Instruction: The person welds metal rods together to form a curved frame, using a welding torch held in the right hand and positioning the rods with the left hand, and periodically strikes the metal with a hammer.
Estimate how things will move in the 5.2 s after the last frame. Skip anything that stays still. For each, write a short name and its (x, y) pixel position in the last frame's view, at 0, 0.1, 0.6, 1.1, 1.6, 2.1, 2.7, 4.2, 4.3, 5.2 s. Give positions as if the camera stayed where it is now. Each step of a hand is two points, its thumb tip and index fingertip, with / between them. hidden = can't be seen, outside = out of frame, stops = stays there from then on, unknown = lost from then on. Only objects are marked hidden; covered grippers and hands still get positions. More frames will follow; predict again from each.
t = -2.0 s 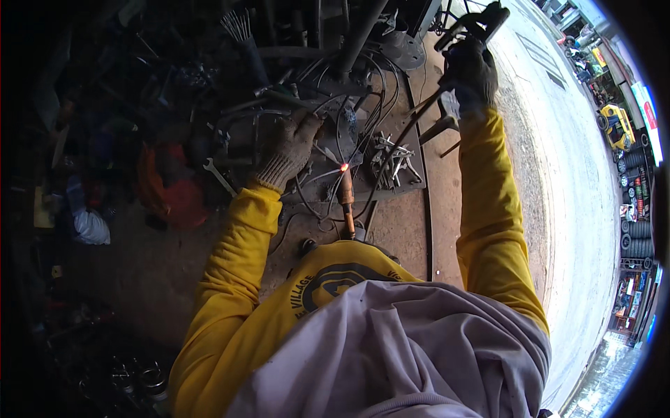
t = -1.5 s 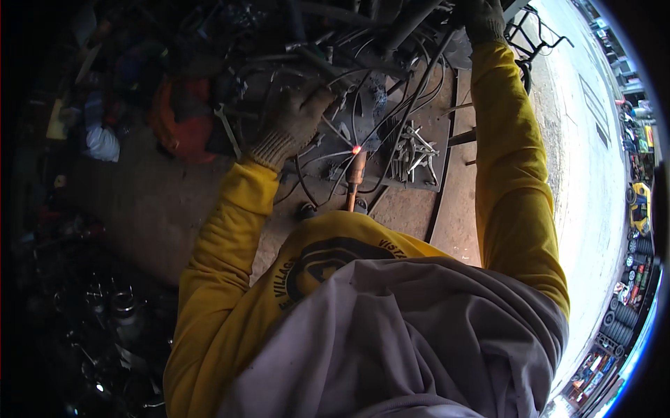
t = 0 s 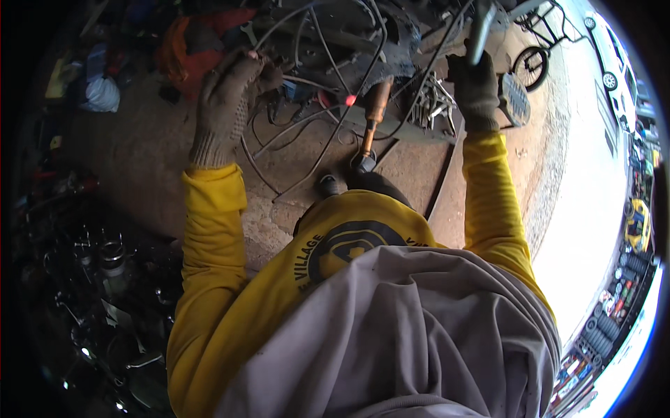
curved metal rod frame: (309, 94) (322, 98) (440, 125) (534, 123) (547, 60) (523, 5) outside outside outside outside
hammer with metal handle: (482, 29) (499, 84) (496, 187) (488, 232) (510, 184) (523, 146) (530, 65) outside stops
left hand: (248, 58)/(259, 55) (264, 54)/(275, 52) (426, 77)/(429, 77) (543, 83)/(540, 85) (545, 30)/(541, 28) outside unknown
right hand: (449, 54)/(460, 45) (464, 99)/(468, 89) (418, 283)/(419, 288) (484, 234)/(477, 239) (506, 198)/(504, 207) (519, 152)/(519, 160) (532, 71)/(529, 76) outside stops

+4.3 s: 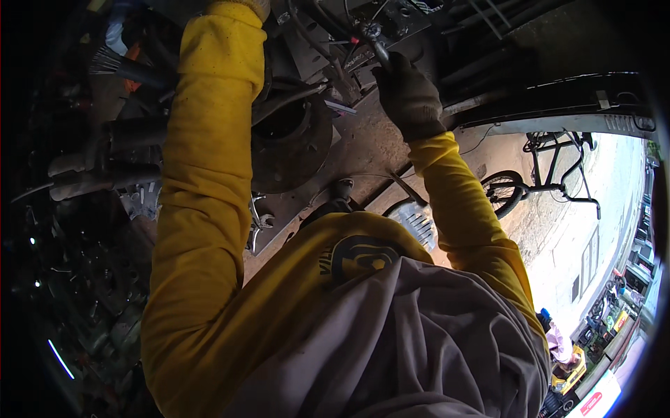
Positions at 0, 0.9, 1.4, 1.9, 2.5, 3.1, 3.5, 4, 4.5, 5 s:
hammer with metal handle: (378, 47) (396, 49) (393, 50) (396, 52) (390, 54) (388, 51) (391, 52) (397, 52) (405, 48) (394, 40)
right hand: (377, 68)/(393, 62) (383, 73)/(398, 64) (381, 74)/(399, 63) (382, 75)/(400, 64) (383, 74)/(402, 64) (381, 78)/(400, 69) (385, 73)/(401, 63) (389, 71)/(407, 62) (391, 73)/(405, 70) (385, 69)/(395, 58)

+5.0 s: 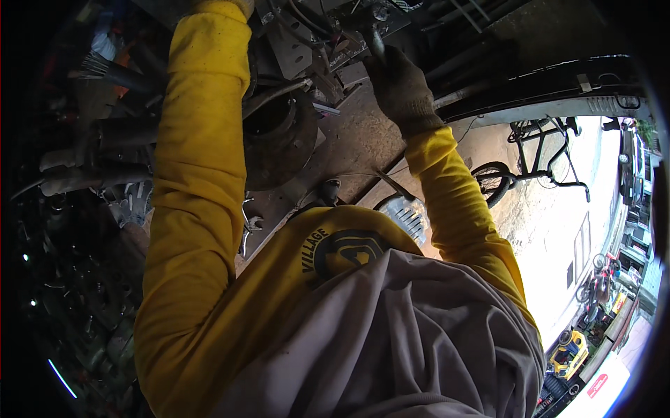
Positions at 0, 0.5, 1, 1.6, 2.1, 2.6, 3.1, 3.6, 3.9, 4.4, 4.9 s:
curved metal rod frame: (310, 26) (306, 31) (308, 30) (306, 29) (315, 27) (316, 128) (279, 272) (175, 311) (138, 310) (149, 331) (102, 263)
hammer with metal handle: (373, 36) (370, 38) (371, 36) (364, 34) (370, 42) (405, 191) (376, 252) (343, 263) (288, 259) (169, 209) (161, 109)
left hand: outside outside outside outside outside (214, 85)/(232, 52) (175, 275)/(194, 286) (134, 321)/(139, 322) (125, 327)/(125, 324) (145, 346)/(144, 339) (103, 281)/(105, 279)
right hand: (365, 63)/(374, 53) (366, 63)/(377, 57) (367, 57)/(377, 50) (364, 54)/(376, 50) (368, 63)/(381, 58) (396, 206)/(396, 209) (368, 265)/(370, 268) (339, 280)/(346, 282) (289, 279)/(294, 276) (174, 230)/(176, 211) (161, 118)/(163, 96)

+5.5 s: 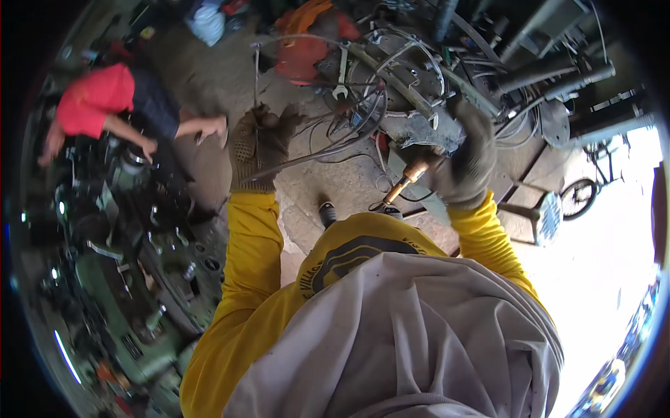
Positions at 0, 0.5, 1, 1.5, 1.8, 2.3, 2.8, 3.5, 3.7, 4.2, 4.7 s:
curved metal rod frame: (319, 104) (329, 95) (361, 69) (386, 57) (373, 43) (359, 39) (372, 53) (389, 54) (397, 54) (398, 38) (396, 53)
left hand: (251, 114)/(264, 110) (275, 69)/(287, 71) (303, 39)/(316, 39) (353, 81)/(358, 27) (348, 65)/outside (344, 64)/outside (350, 73)/(374, 8) (354, 68)/outside (363, 61)/outside (376, 56)/(390, 2) (379, 81)/(400, 33)
right hand: (420, 150)/(455, 99) (273, 187)/(302, 123) (399, 113)/(406, 105) (404, 82)/(412, 77) (414, 75)/(393, 65) (388, 79)/(420, 79) (464, 150)/(461, 134) (416, 147)/(412, 138) (415, 147)/(411, 139) (517, 128)/(515, 130) (561, 79)/(559, 82)

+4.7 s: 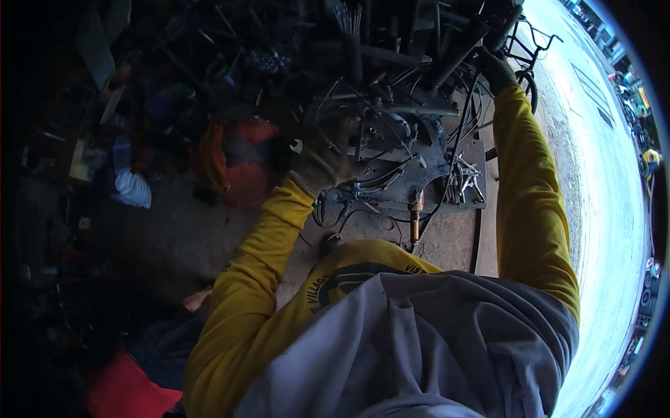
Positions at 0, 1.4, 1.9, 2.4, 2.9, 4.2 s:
curved metal rod frame: (361, 131) (387, 116) (448, 121) (451, 126) (452, 131) (447, 121)
welding electrode holder with cable: (502, 29) (515, 264) (515, 266) (515, 261) (498, 261) (493, 240)
left hand: (361, 164)/(356, 110) (365, 120)/(350, 58) (436, 108)/(458, 69) (440, 108)/(457, 69) (439, 123)/(448, 86) (434, 105)/(443, 68)
right hand: (479, 42)/(476, 44) (490, 267)/(491, 260) (473, 268)/(478, 261) (469, 268)/(474, 263) (456, 270)/(464, 267) (442, 255)/(448, 254)

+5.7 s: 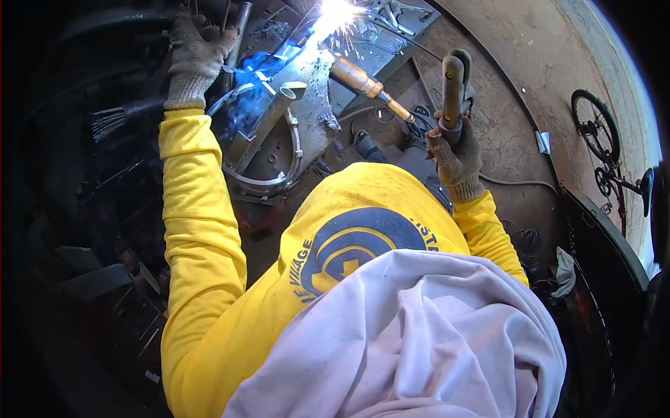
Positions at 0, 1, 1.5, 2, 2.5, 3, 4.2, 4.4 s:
curved metal rod frame: (267, 21) (265, 21) (269, 22) (267, 24) (270, 24) (257, 21) (261, 21) (264, 39)
welding electrode holder with cable: (453, 96) (455, 96) (453, 94) (464, 99) (477, 103) (483, 97) (492, 91) (488, 92)
left hand: (230, 32)/(199, 16) (232, 32)/(196, 13) (234, 33)/(199, 9) (236, 31)/(199, 16) (236, 39)/(190, 15) (226, 40)/(182, 17) (223, 8)/outside (216, 12)/(203, 13)
right hand: (430, 132)/(440, 113) (432, 132)/(436, 115) (429, 130)/(436, 116) (434, 132)/(442, 118) (439, 131)/(448, 116) (449, 123)/(456, 106) (455, 117)/(461, 101) (455, 117)/(460, 101)

